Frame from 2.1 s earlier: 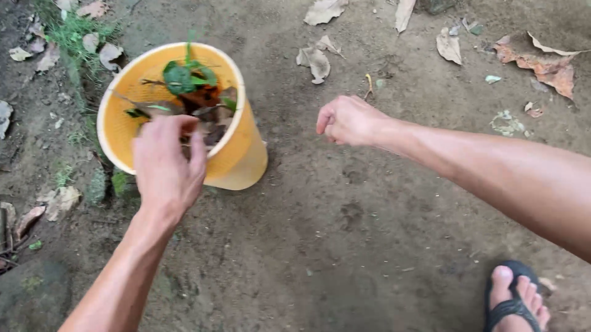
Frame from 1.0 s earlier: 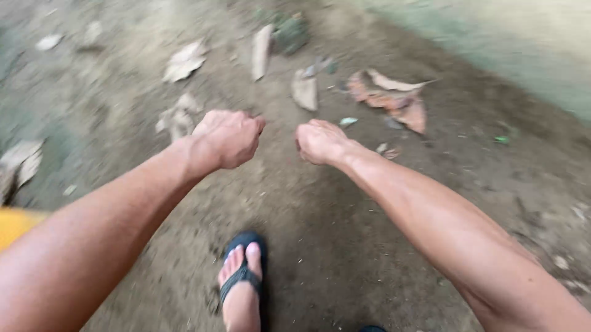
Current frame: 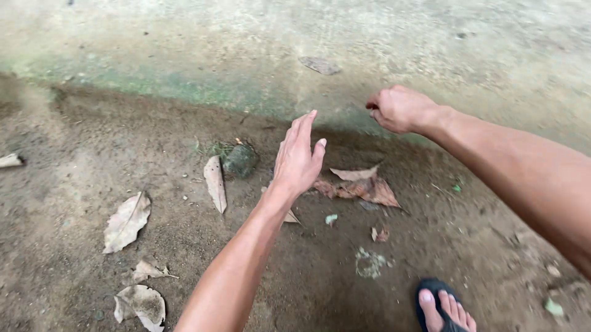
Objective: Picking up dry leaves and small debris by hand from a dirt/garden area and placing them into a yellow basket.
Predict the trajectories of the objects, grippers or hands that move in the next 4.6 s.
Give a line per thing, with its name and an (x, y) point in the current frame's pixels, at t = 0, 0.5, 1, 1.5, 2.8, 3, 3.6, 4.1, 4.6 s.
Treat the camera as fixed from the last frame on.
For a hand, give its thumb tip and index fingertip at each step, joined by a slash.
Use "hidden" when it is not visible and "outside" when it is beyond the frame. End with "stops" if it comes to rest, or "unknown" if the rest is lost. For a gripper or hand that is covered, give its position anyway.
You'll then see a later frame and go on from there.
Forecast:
flat gray leaf: (319, 65) (322, 61) (328, 124) (335, 198) (318, 225) (324, 227) hidden hidden hidden
curled tan and rust leaf: (353, 174) (353, 174) (353, 174) hidden (347, 173) (342, 165) (299, 213) (305, 214) (307, 212)
large reddish-brown leaf: (375, 191) (375, 191) (375, 191) (375, 191) (375, 191) (375, 191) (375, 191) (382, 176) (357, 212)
left hand: (322, 142)/(312, 110) (283, 120)/(267, 99) (308, 159)/(300, 156) (314, 190)/(321, 183) (323, 221)/(325, 218) (329, 220)/(330, 222) (327, 213)/(325, 216) (331, 214)/(332, 213) (333, 205)/(327, 207)
right hand: (375, 112)/(370, 107) (329, 74)/(331, 59) (338, 121)/(333, 126) (355, 183)/(349, 183) (367, 163)/(341, 165) (362, 165)/(367, 168) (399, 168)/(411, 170) (376, 164)/(385, 164) (351, 193)/(357, 192)

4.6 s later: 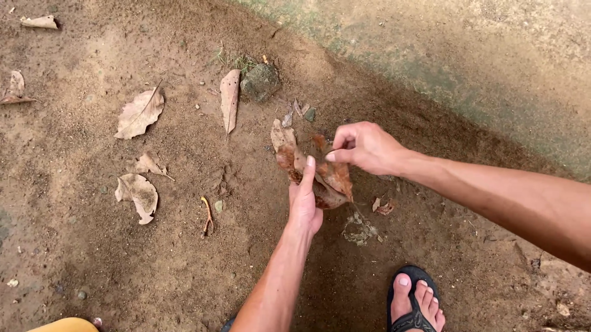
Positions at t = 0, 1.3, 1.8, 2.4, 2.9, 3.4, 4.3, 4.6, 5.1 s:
curled tan and rust leaf: (291, 160) (292, 162) (278, 171) (275, 172) (263, 170) (239, 182) (246, 181) stops
large reddish-brown leaf: (335, 177) (334, 192) (305, 189) (306, 191) (303, 200) (275, 197) (285, 202) (289, 204) (291, 203)
small pale green leaf scrap: (335, 178) (335, 178) (335, 178) (335, 178) (332, 180) (330, 182) (289, 183) (283, 183) (271, 184)
left hand: (312, 163)/(308, 162) (326, 167)/(313, 162) (297, 178)/(291, 171) (297, 179)/(292, 174) (292, 170)/(283, 157) (269, 185)/(261, 177) (277, 184)/(271, 179) (278, 185)/(269, 194) (281, 178)/(267, 191)
right hand: (332, 156)/(341, 157) (331, 175)/(331, 172) (377, 218)/(366, 194) (379, 206)/(379, 202) (301, 176)/(297, 168) (333, 184)/(329, 177) (290, 182)/(293, 181) (285, 181)/(288, 181) (289, 180)/(286, 180)

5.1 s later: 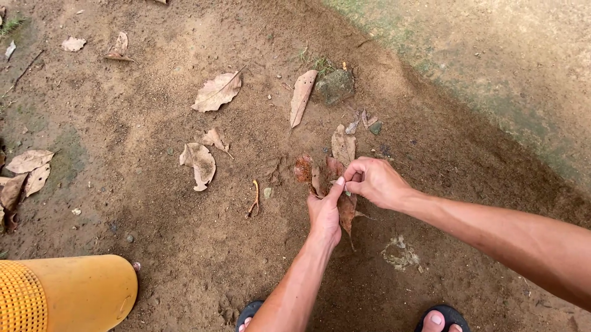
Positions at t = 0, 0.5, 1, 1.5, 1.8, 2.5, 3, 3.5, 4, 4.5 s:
curled tan and rust leaf: (308, 172) (282, 167) (264, 175) (269, 176) (284, 172) (264, 185) (265, 189) (278, 180) (269, 186) (262, 193)
large reddish-brown leaf: (346, 207) (321, 191) (302, 194) (306, 196) (324, 201) (305, 207) (305, 209) (323, 212) (310, 209) (301, 211)
small pale green leaf scrap: (332, 184) (321, 182) (302, 190) (307, 191) hidden hidden hidden hidden hidden hidden
small brown leaf fragment: (368, 120) (363, 121) (358, 123) (353, 125) (317, 184) hidden hidden hidden hidden hidden
pointed tan leaf: (344, 146) (344, 146) (344, 146) (344, 146) (344, 146) (344, 146) (344, 146) (344, 146) (344, 146) (343, 171)
left hand: (341, 180)/(320, 189) (315, 171)/(307, 164) (296, 180)/(286, 169) (300, 181)/(295, 174) (308, 176)/(309, 178) (298, 187)/(295, 182) (299, 191)/(294, 188) (305, 179)/(302, 175) (304, 189)/(302, 186) (296, 199)/(292, 195)
right hand: (348, 184)/(345, 183) (376, 136)/(365, 131) (365, 131)/(360, 121) (358, 133)/(364, 132) (318, 183)/(320, 181) (353, 120)/(345, 106) (349, 127)/(352, 125) (317, 196)/(320, 194) (338, 146)/(341, 126) (339, 155)/(340, 154)

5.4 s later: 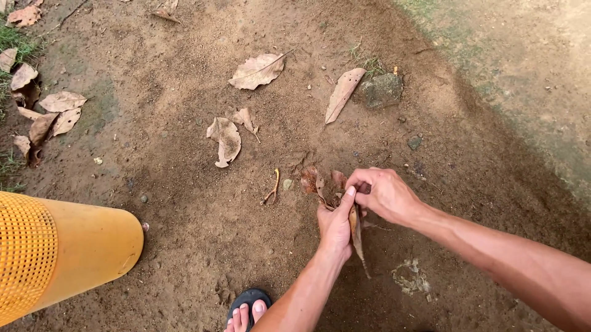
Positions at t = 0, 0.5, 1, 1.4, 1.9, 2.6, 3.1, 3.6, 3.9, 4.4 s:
large reddish-brown leaf: (340, 183) (264, 171) (133, 110) (165, 148) (171, 146) outside outside (3, 293) (3, 293) hidden
pointed tan leaf: (356, 231) (274, 215) hidden hidden hidden hidden hidden hidden hidden hidden
forked yellow twig: (275, 185) (275, 185) (275, 185) (275, 185) (278, 185) (142, 142) (12, 247) (12, 247) (12, 247) hidden
long narrow tan leaf: (344, 93) (344, 93) (344, 93) (344, 93) (344, 93) (344, 93) (344, 93) (344, 93) (344, 93) (333, 114)
left hand: (352, 189)/(346, 187) (285, 173)/(280, 163) (166, 140)/(160, 123) (187, 168)/(183, 157) (193, 161)/(190, 156) outside (13, 281)/outside outside (91, 107)/(97, 110) (229, 117)/(232, 114)
right hand: (354, 194)/(350, 190) (347, 191)/(345, 188) (275, 179)/(273, 173) (275, 186)/(264, 168) (275, 184)/(277, 177) (135, 164)/(137, 151) outside (49, 164)/(53, 159) (195, 112)/(190, 111) (334, 91)/(324, 95)

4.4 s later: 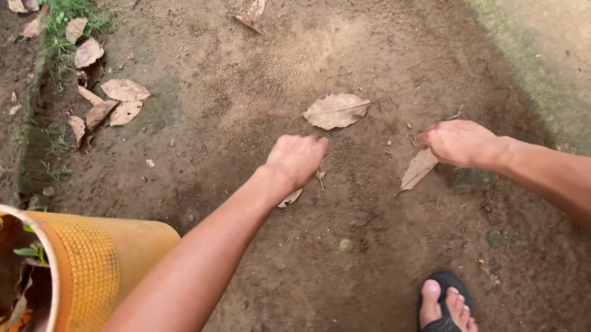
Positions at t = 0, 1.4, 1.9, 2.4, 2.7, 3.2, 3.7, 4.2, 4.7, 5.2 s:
long narrow tan leaf: (419, 167) (318, 180) (312, 200) (312, 188) (341, 206) (325, 220) (329, 222) (332, 218) (334, 224) (312, 235)
broad pale serrated leaf: (336, 111) (336, 111) (336, 111) (313, 149) (306, 159) (292, 171) (295, 172) (298, 170) (293, 174) (265, 190)
left hand: (314, 153)/(316, 150) (327, 182)/(333, 179) (322, 189)/(324, 187) (323, 173)/(323, 180) (331, 170)/(330, 171) (315, 186)/(311, 186) (320, 187)/(316, 186) (321, 182)/(318, 176) (318, 183)/(315, 184) (290, 199)/(290, 202)
right hand: (438, 148)/(421, 146) (407, 118)/(398, 109) (383, 97)/(379, 72) (360, 166)/(359, 171) (356, 178)/(361, 187) (416, 137)/(422, 133) (420, 136)/(424, 142) (349, 168)/(343, 168) (329, 184)/(318, 180) (329, 164)/(326, 143)

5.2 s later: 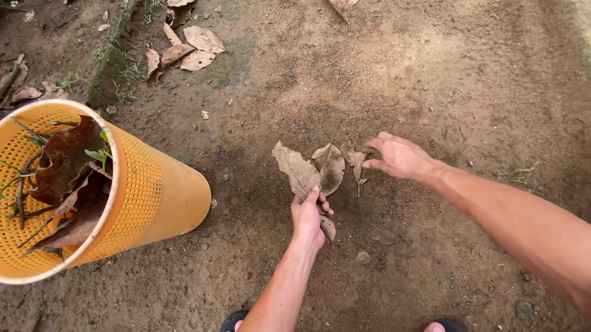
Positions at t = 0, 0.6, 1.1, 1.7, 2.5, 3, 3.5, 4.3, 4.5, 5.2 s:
long narrow tan leaf: (327, 227) (331, 227) (327, 230) (305, 225) (307, 209) hidden hidden hidden hidden hidden
broad pale serrated leaf: (297, 170) (303, 171) (298, 171) (267, 173) (271, 162) (313, 136) (321, 131) (308, 99) (285, 79) outside
small torn tan leaf: (356, 163) (365, 194) (330, 187) (308, 189) (307, 180) hidden hidden hidden hidden hidden
curled notched pale leaf: (329, 167) (329, 167) (331, 177) (334, 188) (311, 142) (327, 130) (331, 120) (328, 82) (310, 67) outside
left hand: (317, 186)/(316, 189) (321, 190)/(322, 188) (323, 188)/(307, 178) (294, 187)/(281, 187) (296, 174)/(288, 169) (322, 148)/(332, 145) (350, 140)/(347, 134) (322, 119)/(321, 104) (286, 111)/(291, 105) outside
right hand: (366, 165)/(370, 144) (370, 184)/(370, 181) (336, 182)/(332, 169) (360, 180)/(352, 176) (330, 177)/(333, 178) (335, 181)/(340, 183) (351, 175)/(356, 180) (368, 146)/(364, 150) (361, 145)/(360, 152) (332, 57)/(317, 54)

